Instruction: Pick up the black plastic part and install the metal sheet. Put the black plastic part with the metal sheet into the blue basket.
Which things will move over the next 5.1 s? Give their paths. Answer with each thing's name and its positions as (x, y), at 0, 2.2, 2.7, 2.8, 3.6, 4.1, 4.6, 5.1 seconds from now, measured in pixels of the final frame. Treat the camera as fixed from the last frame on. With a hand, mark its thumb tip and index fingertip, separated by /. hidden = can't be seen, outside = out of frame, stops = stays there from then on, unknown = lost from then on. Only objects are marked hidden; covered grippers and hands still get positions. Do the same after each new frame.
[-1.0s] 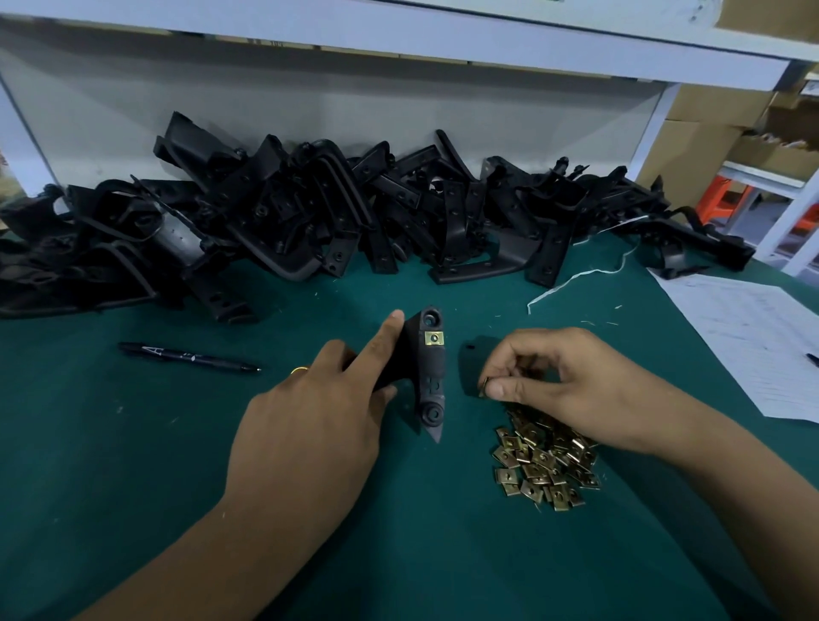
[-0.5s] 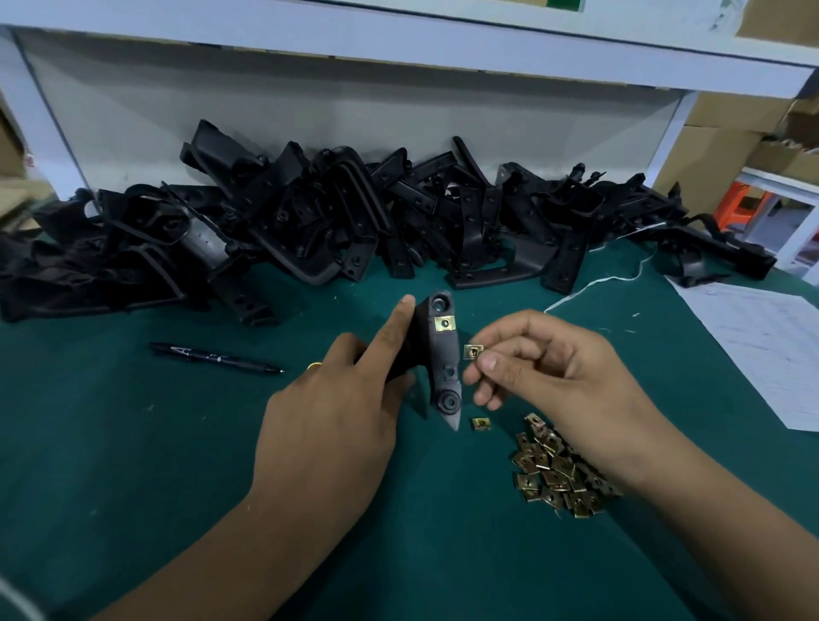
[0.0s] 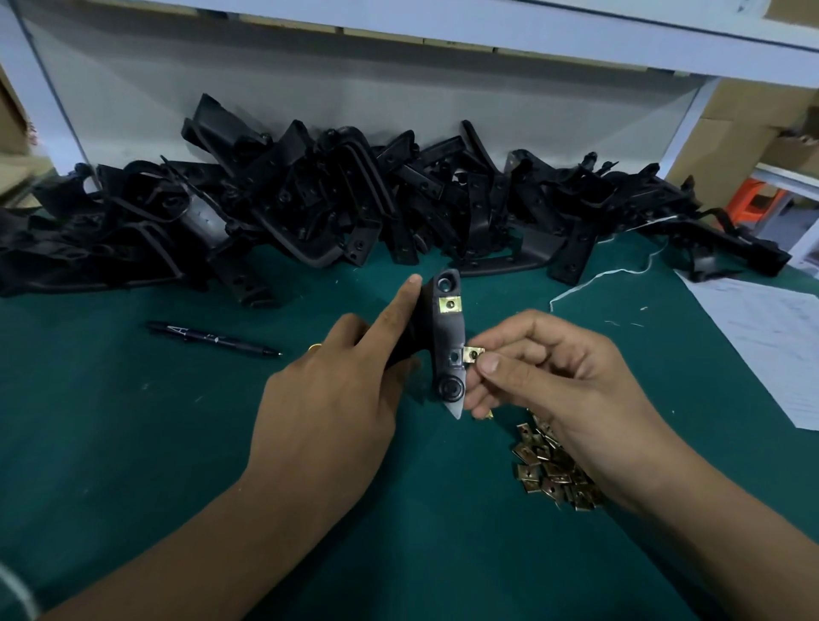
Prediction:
black plastic bracket: (527, 253) (527, 253) (527, 253) (527, 253) (527, 253) (524, 240) (408, 310) (417, 329)
black plastic bracket: hidden hidden hidden hidden hidden hidden (382, 282) (332, 297)

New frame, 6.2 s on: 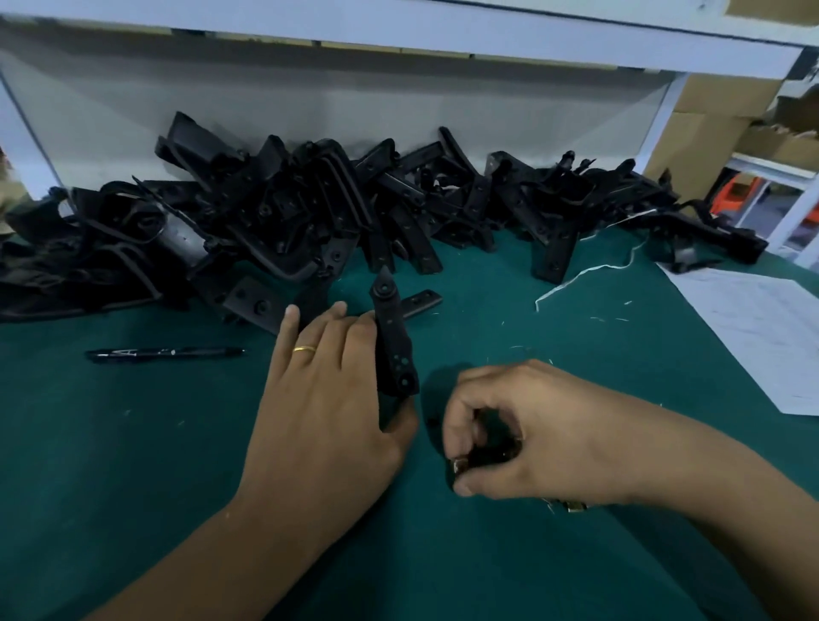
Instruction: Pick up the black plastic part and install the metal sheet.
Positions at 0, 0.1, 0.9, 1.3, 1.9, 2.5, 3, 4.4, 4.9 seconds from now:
black plastic bracket: (390, 346) (392, 344) (435, 368) (429, 366) (439, 374) (431, 371) (429, 363) (426, 357) (424, 356)
brass metal clip: (459, 465) (462, 438) (451, 342) (446, 345) (451, 347) (442, 342) (426, 335) (422, 333) (419, 333)
brass metal clip: hidden hidden hidden hidden hidden (535, 407) (463, 363) (458, 371) (456, 366)
left hand: (414, 400)/(366, 335) (414, 403)/(368, 334) (440, 428)/(422, 346) (437, 427)/(418, 348) (465, 438)/(425, 353) (462, 429)/(422, 358) (453, 423)/(408, 357) (443, 413)/(400, 346) (448, 414)/(406, 346)
right hand: (454, 482)/(457, 456) (459, 454)/(466, 436) (465, 342)/(450, 334) (468, 350)/(454, 339) (540, 317)/(522, 342) (534, 393)/(541, 390) (487, 366)/(468, 350) (470, 355)/(464, 380) (471, 368)/(461, 354)

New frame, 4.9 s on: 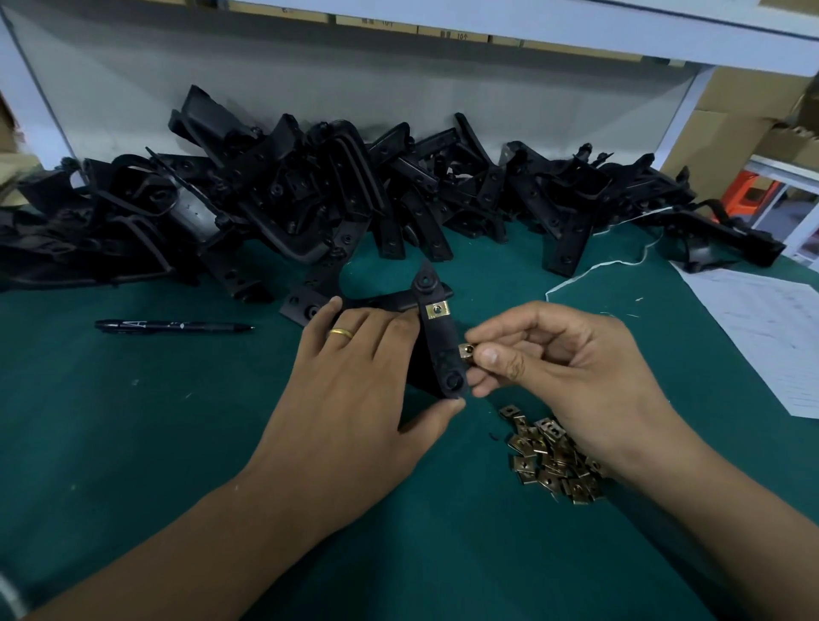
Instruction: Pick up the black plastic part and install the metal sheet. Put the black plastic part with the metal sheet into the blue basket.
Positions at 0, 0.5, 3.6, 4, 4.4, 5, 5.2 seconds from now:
black plastic bracket: (316, 305) (316, 305) (316, 305) (348, 311) (406, 318) (400, 297) (460, 359)
brass metal clip: (467, 351) (474, 367) hidden hidden hidden hidden hidden
left hand: (457, 399)/(416, 330) (464, 405)/(428, 333) (449, 387)/(440, 352) (408, 381)/(383, 403) (399, 331)/(358, 299) (432, 348)/(425, 319) (428, 380)/(438, 304)
right hand: (483, 353)/(472, 339) (493, 362)/(475, 353) (818, 588)/outside (403, 308)/(399, 277) (417, 316)/(429, 326) (474, 377)/(468, 371) (520, 411)/(513, 398)

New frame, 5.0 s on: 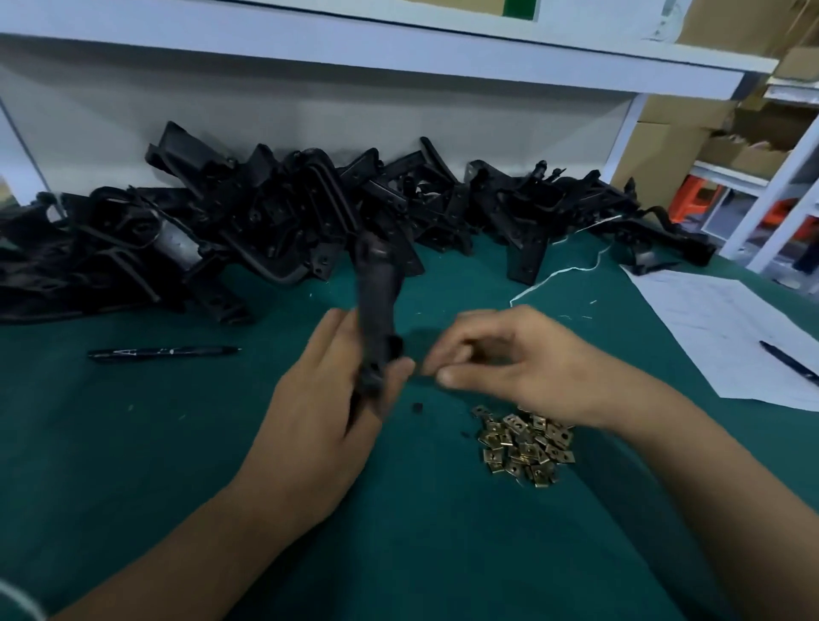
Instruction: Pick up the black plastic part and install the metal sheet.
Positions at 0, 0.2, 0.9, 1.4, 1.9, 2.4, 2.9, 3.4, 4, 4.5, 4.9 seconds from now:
black plastic bracket: (376, 314) (435, 363) (415, 367) (424, 360) (428, 363) (440, 379) (417, 355) (414, 355) (414, 356) (404, 341) (408, 341)
brass metal clip: (481, 412) (481, 412) (468, 389) (458, 338) (458, 345) (456, 352) (433, 332) (431, 331) (431, 333) (418, 316) (422, 316)
brass metal clip: hidden hidden hidden hidden hidden hidden (492, 425) (477, 396) (471, 374) (449, 351) (432, 365)
left hand: (403, 360)/(397, 335) (404, 387)/(409, 319) (383, 391)/(391, 326) (388, 391)/(403, 312) (393, 390)/(414, 315) (408, 393)/(439, 332) (384, 375)/(395, 306) (381, 376)/(394, 308) (383, 376)/(393, 308) (374, 366)/(380, 296) (376, 369)/(385, 296)
right hand: (443, 381)/(437, 377) (487, 409)/(480, 398) (475, 390)/(478, 391) (472, 340)/(460, 335) (467, 344)/(460, 330) (466, 346)/(438, 319) (497, 444)/(487, 418) (477, 412)/(468, 392) (466, 394)/(466, 371) (459, 355)/(441, 340) (447, 369)/(431, 358)

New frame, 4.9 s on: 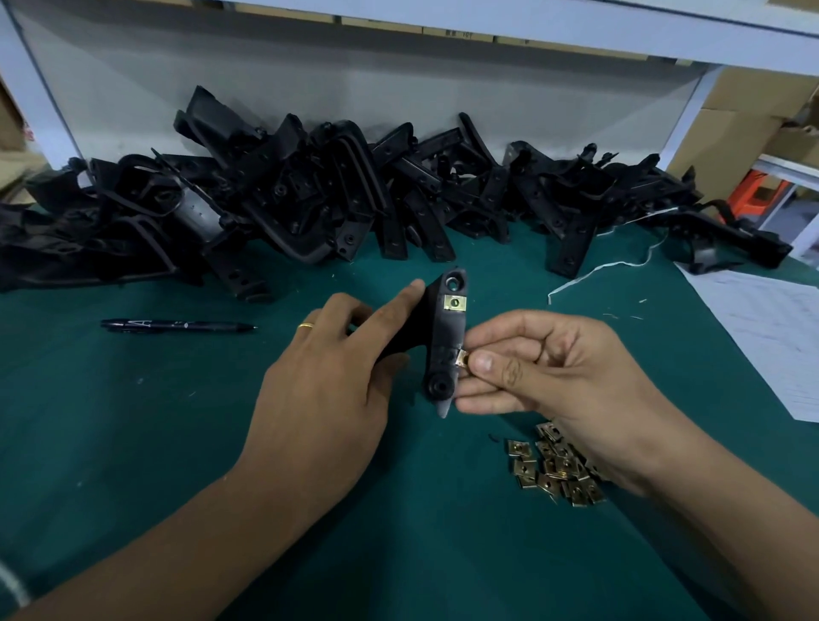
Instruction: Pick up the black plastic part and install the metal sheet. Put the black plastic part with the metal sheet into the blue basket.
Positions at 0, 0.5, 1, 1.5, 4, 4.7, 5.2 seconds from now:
black plastic bracket: (436, 330) (447, 345) (452, 348) (414, 309) hidden hidden hidden
black plastic bracket: (303, 248) (303, 248) (303, 248) (303, 248) (303, 248) (301, 245) (423, 311)
brass metal clip: (454, 302) (468, 314) (473, 320) (427, 277) hidden hidden hidden
brass metal clip: (462, 359) (462, 376) (449, 375) (429, 327) hidden hidden hidden
left hand: (398, 359)/(414, 278) (401, 366)/(431, 286) (399, 364)/(436, 287) (392, 340)/(386, 263) unknown
right hand: (480, 365)/(462, 351) (476, 372)/(474, 336) (455, 371)/(470, 347) (490, 394)/(486, 379) unknown

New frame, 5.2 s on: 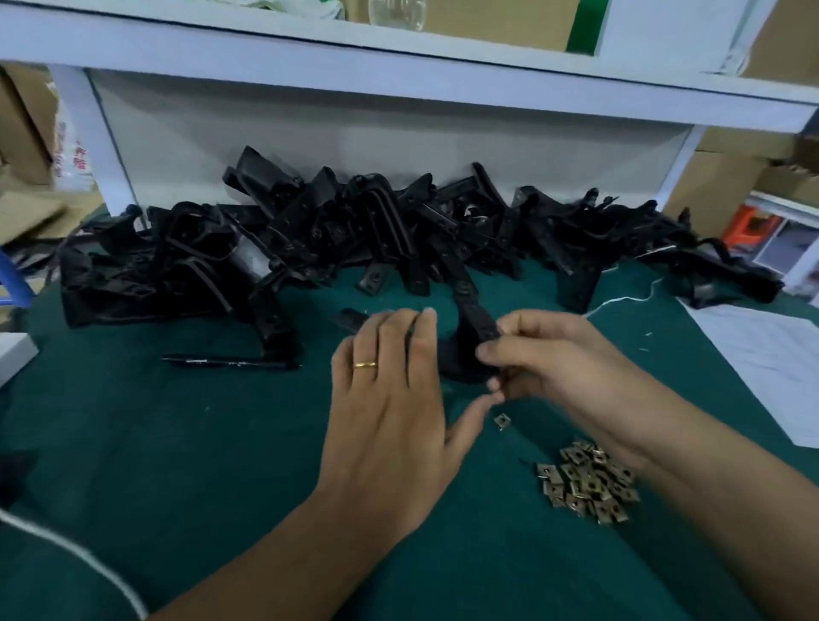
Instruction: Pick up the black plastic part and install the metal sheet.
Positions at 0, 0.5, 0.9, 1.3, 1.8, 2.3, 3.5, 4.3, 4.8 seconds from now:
black plastic bracket: (461, 348) (434, 359) (463, 378) (469, 382) (480, 391) (497, 408) (453, 373) (460, 361) (455, 358)
brass metal clip: (503, 421) (498, 430) (498, 369) (496, 365) (500, 372) (523, 392) (460, 341) (472, 336) (465, 330)
brass metal clip: hidden hidden hidden hidden hidden hidden (591, 406) (499, 381) (495, 380)
left hand: (481, 382)/(418, 323) (471, 405)/(442, 339) (470, 431)/(466, 360) (473, 432)/(476, 360) (470, 444)/(484, 367) (476, 455)/(500, 380) (486, 426)/(452, 359) (473, 418)/(454, 346) (474, 409)/(446, 341)
right hand: (474, 354)/(491, 363) (508, 440)/(504, 428) (514, 380)/(519, 379) (517, 374)/(514, 369) (524, 383)/(517, 373) (543, 400)/(546, 353) (583, 417)/(593, 410) (509, 390)/(507, 375) (511, 386)/(505, 369)

